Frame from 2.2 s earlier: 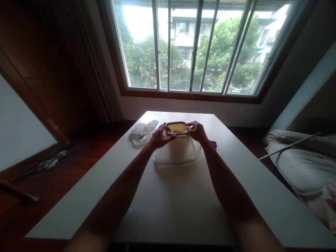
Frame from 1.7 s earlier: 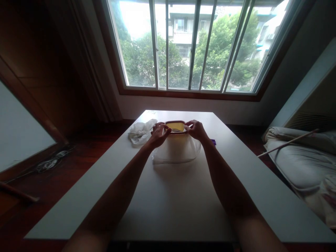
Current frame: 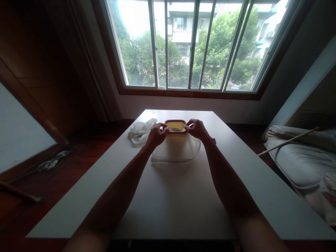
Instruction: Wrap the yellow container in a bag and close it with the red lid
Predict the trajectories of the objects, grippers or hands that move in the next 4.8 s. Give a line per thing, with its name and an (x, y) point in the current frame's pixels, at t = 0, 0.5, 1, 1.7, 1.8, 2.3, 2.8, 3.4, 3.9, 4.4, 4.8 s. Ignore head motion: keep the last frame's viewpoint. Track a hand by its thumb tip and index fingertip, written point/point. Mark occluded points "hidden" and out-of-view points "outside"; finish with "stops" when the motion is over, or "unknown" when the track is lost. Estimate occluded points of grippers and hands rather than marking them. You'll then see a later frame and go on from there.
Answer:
yellow container: (176, 135) (176, 135) (176, 136) (176, 137) (176, 137) (175, 134) (154, 133) (154, 126) (150, 126) (140, 128) (141, 126)
red ring-shaped lid: (175, 126) (175, 126) (175, 127) (176, 128) (175, 127) (175, 127) (154, 125) (153, 118) (149, 118) (139, 119) (140, 118)
translucent white liner bag: (176, 150) (176, 150) (176, 151) (175, 151) (175, 151) (175, 146) (154, 144) (153, 134) (149, 134) (140, 136) (144, 136)
left hand: (168, 128)/(167, 128) (169, 128)/(167, 128) (170, 130)/(167, 127) (171, 130)/(171, 127) (171, 129)/(170, 126) (170, 146)/(167, 133) (152, 143)/(149, 137) (149, 140)/(145, 136) (128, 122)/(142, 127) (127, 123)/(141, 126) (119, 125)/(122, 121)
right hand: (186, 127)/(186, 127) (185, 127)/(185, 127) (185, 128)/(185, 128) (186, 126)/(181, 124) (185, 125)/(180, 123) (177, 145)/(178, 135) (159, 144)/(162, 133) (158, 135)/(163, 127) (155, 138)/(160, 128) (145, 141)/(153, 129) (162, 142)/(167, 130)

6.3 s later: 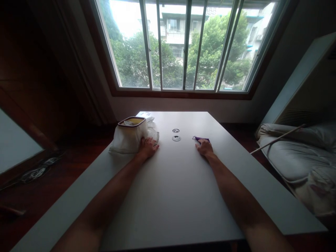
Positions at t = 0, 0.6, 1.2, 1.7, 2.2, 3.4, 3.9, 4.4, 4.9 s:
purple pouch: (203, 141) (199, 139) (177, 149) (175, 149) (154, 148) (133, 155) stops
left hand: (157, 145)/(156, 142) (160, 142)/(157, 139) (179, 148)/(177, 144) (173, 147)/(174, 147) (152, 146)/(154, 145) (172, 152)/(169, 156) stops
right hand: (196, 144)/(198, 140) (195, 142)/(195, 138) (179, 146)/(177, 143) (179, 147)/(176, 145) (186, 145)/(185, 144) (184, 151)/(187, 153) stops

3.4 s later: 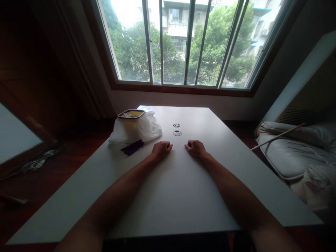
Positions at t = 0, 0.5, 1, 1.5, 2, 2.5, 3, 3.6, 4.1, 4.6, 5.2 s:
yellow container: (132, 125) (132, 125) (132, 125) (132, 125) (133, 124) (133, 124) (142, 120) (168, 123) (176, 127) stops
red ring-shaped lid: (131, 114) (131, 114) (131, 114) (131, 114) (132, 114) (132, 114) (141, 110) (167, 112) (175, 117) stops
translucent white liner bag: (135, 134) (135, 134) (135, 134) (135, 134) (142, 134) (143, 134) (150, 131) (173, 137) (178, 141) (180, 144) (178, 145)
left hand: (172, 146)/(169, 149) (172, 145)/(169, 149) (172, 145)/(168, 150) (173, 144)/(169, 148) (147, 119)/(145, 114) (142, 118)/(141, 117) (150, 116)/(150, 112) (167, 120)/(170, 116) (173, 124)/(176, 122) (176, 125)/(179, 124) (174, 125)/(176, 123)
right hand: (185, 145)/(188, 147) (186, 146)/(188, 148) (185, 146)/(188, 148) (185, 146)/(188, 148) (186, 146)/(189, 148) (186, 146)/(189, 148) (186, 146)/(188, 148) (191, 130)/(193, 136) (191, 115)/(191, 117) (188, 118)/(188, 116) (187, 119)/(185, 117)

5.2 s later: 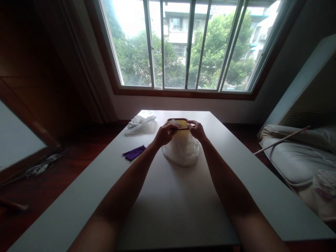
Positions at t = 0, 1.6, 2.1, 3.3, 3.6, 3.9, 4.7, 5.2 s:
red ring-shaped lid: (178, 124) (180, 124) (179, 125) (179, 122) (179, 121) (180, 119) (176, 118) (180, 114)
crumpled white plastic bag: (141, 124) hidden (140, 135) stops
right hand: (189, 124)/(187, 122) (190, 124)/(188, 124) (189, 124)/(188, 123) (187, 123)/(187, 121) (188, 121)/(187, 120) (190, 121)/(189, 117) (189, 117)/(190, 114) (193, 115)/(193, 113)

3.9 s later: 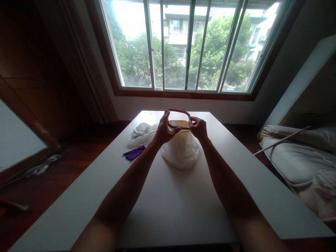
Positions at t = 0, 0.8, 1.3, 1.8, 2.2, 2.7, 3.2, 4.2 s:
red ring-shaped lid: (179, 119) (176, 119) (178, 115) (179, 119) (175, 118) (185, 119) (205, 124) (202, 138)
left hand: (180, 129)/(170, 111) (166, 116)/(166, 118) (169, 117)/(167, 116) (169, 121)/(168, 118) (165, 119)/(164, 115) (176, 130)/(175, 117) (177, 132)/(174, 126) (177, 133)/(175, 126)
right hand: (189, 121)/(188, 118) (188, 117)/(189, 114) (192, 116)/(192, 114) (194, 117)/(189, 116) (189, 120)/(186, 116) (196, 121)/(196, 118) (211, 130)/(214, 128) (208, 138)/(213, 138)

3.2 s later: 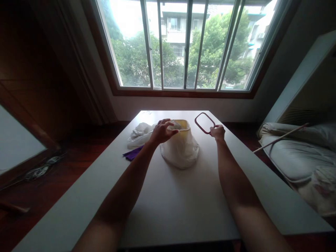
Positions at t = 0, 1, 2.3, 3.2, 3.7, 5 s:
red ring-shaped lid: (205, 123) (203, 137) (206, 137) stops
translucent white liner bag: (180, 152) (180, 152) (182, 152) (186, 148) (185, 148) (182, 138)
left hand: (177, 131)/(174, 126) (178, 132)/(175, 126) (170, 142)/(168, 143) (162, 124)/(163, 128) (168, 139)/(164, 140) (164, 119)/(164, 119)
right hand: (211, 129)/(214, 126) (208, 137)/(213, 136) (190, 138)/(188, 136) (194, 123)/(193, 123) (193, 121)/(192, 119) (195, 120)/(193, 118)

